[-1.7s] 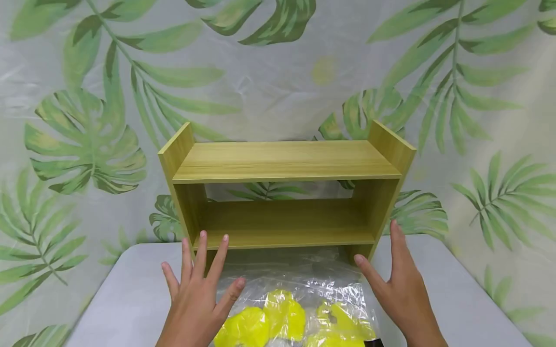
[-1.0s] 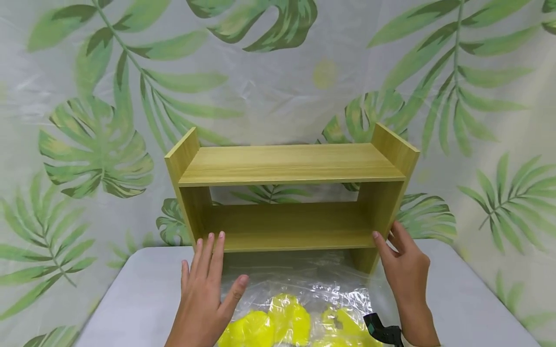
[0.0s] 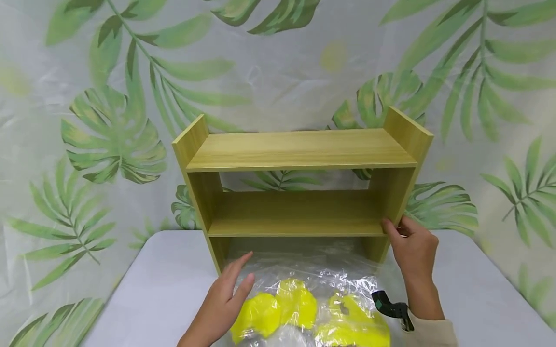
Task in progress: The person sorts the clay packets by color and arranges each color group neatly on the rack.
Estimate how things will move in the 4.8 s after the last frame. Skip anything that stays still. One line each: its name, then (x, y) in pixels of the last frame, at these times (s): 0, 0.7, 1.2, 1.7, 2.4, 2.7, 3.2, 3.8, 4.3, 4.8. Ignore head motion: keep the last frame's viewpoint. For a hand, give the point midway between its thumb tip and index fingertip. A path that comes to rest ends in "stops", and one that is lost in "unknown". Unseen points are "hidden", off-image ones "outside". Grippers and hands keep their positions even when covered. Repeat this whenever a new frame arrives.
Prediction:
left hand: (258, 259) (237, 265) (230, 284) (236, 299) (244, 312) (241, 308) (244, 302) (251, 295) (254, 292) (258, 295)

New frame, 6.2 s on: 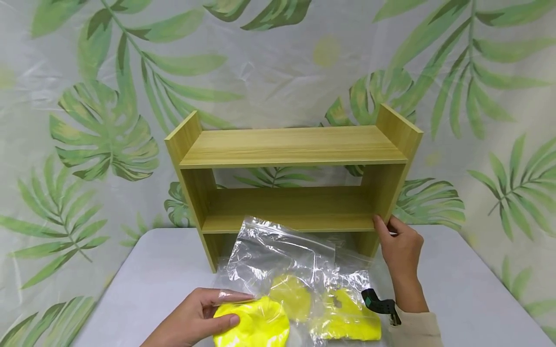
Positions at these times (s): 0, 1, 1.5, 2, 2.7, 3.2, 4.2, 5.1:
yellow clay in clear zip bag: (255, 320) (246, 267) (238, 209) (236, 164) (235, 120) (232, 123) (231, 135) (230, 137)
left hand: (249, 304) (233, 254) (228, 199) (226, 154) (231, 111) (232, 111) (222, 130) (202, 100)

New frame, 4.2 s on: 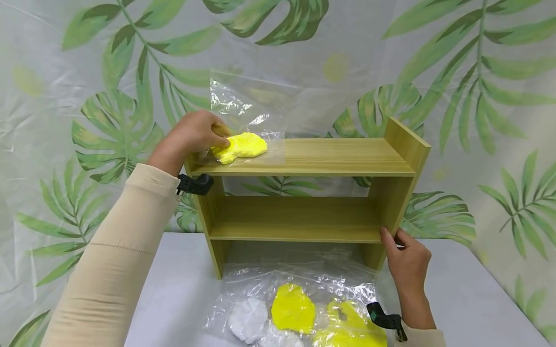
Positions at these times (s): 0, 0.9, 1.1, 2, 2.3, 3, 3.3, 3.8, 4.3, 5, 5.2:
left hand: (233, 139) (215, 110) (219, 107) (240, 159) (249, 186) (259, 229) (261, 241) (263, 248) (265, 256) (272, 271) (274, 277)

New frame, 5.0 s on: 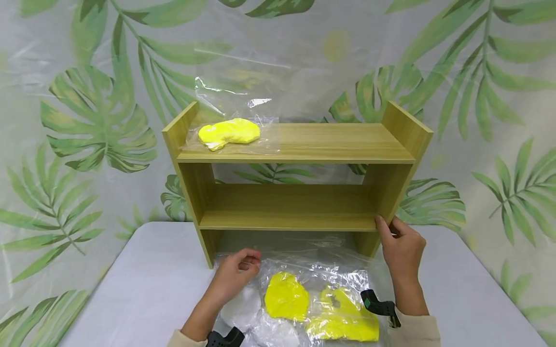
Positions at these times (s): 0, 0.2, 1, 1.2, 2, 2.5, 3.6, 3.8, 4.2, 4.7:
yellow clay in clear zip bag: (287, 296) (287, 296) (287, 296) (287, 296) (274, 290) (274, 289) (277, 288) (276, 286) (276, 282) (279, 280)
left hand: (265, 261) (267, 267) (265, 276) (264, 279) (258, 265) (264, 265) (274, 268) (272, 265) (271, 259) (273, 257)

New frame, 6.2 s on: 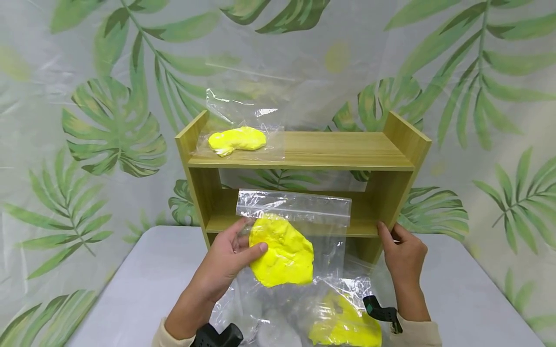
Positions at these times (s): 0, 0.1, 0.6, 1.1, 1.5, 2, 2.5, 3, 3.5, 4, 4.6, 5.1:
yellow clay in clear zip bag: (282, 251) (283, 247) (289, 213) (293, 165) (297, 141) (298, 121) (294, 123) (293, 131) (294, 133) stops
left hand: (269, 232) (269, 228) (277, 196) (279, 146) (284, 123) (288, 108) (284, 109) (283, 125) (280, 134) (276, 126) (287, 132) (299, 164)

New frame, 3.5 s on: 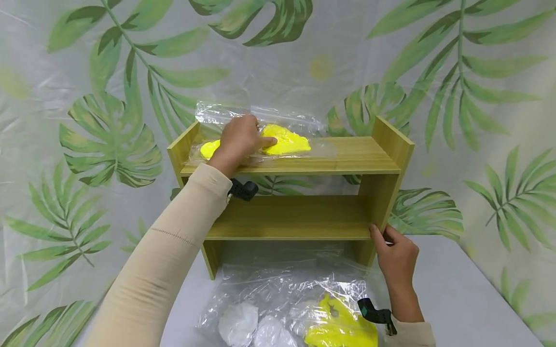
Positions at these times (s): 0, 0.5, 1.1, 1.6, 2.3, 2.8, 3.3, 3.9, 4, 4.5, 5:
left hand: (271, 141) (267, 134) (275, 140) (287, 171) (291, 226) (296, 258) (293, 273) (293, 285) (294, 285) (294, 291) (305, 304)

